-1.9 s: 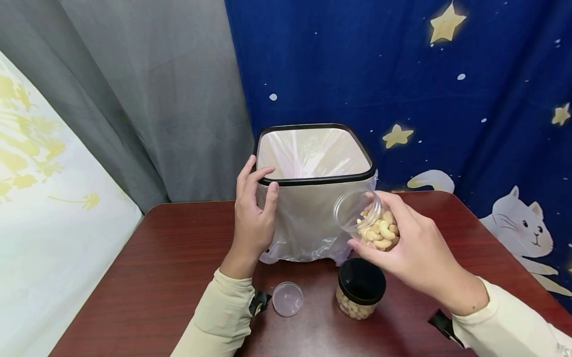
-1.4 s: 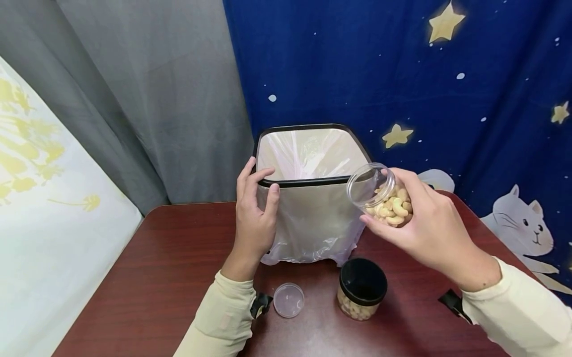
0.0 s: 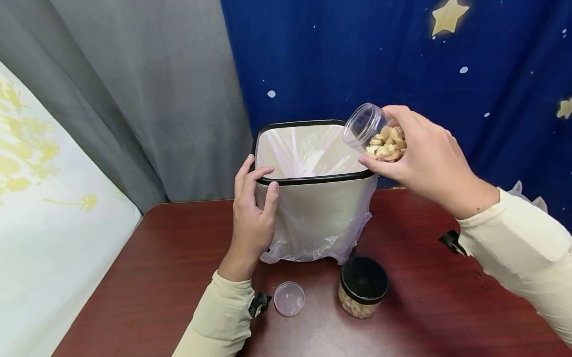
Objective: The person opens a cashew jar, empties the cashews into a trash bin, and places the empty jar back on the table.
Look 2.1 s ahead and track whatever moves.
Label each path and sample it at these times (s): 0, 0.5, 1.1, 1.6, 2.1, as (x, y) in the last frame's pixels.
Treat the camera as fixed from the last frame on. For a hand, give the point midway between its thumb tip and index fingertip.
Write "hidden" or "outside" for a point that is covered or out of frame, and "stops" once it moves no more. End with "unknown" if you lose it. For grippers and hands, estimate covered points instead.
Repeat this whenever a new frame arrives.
clear plastic cashew jar: (376, 134) (363, 125) (350, 122) (345, 125) (343, 127)
right hand: (368, 137) (357, 128) (343, 125) (338, 125) (336, 127)

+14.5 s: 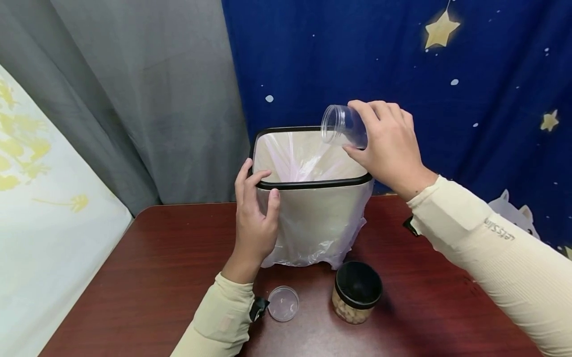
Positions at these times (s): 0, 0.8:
clear plastic cashew jar: (346, 127) (374, 139)
right hand: (343, 125) (367, 135)

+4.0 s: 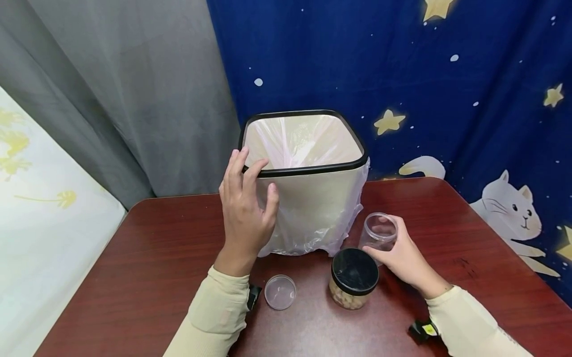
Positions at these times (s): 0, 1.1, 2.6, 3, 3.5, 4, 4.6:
left hand: (263, 172) (275, 185) (350, 268) (353, 273) stops
right hand: (368, 233) (381, 222) (360, 258) (355, 269) (351, 273) stops

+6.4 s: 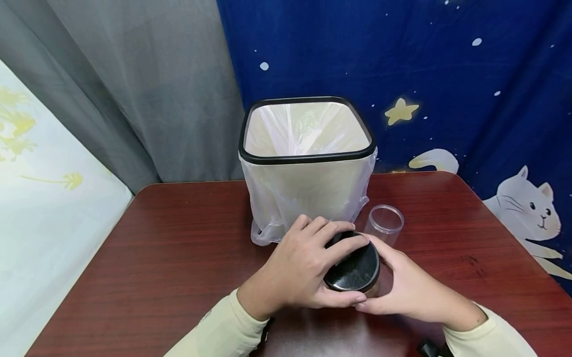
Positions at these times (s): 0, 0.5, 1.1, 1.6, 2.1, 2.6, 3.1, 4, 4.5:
nut jar with black lid: (353, 267) (355, 271) (357, 280) (355, 281) (354, 280) (353, 278) stops
left hand: (362, 269) (366, 275) (372, 290) (372, 291) (371, 288) (370, 285) (369, 284) (369, 281) (369, 280)

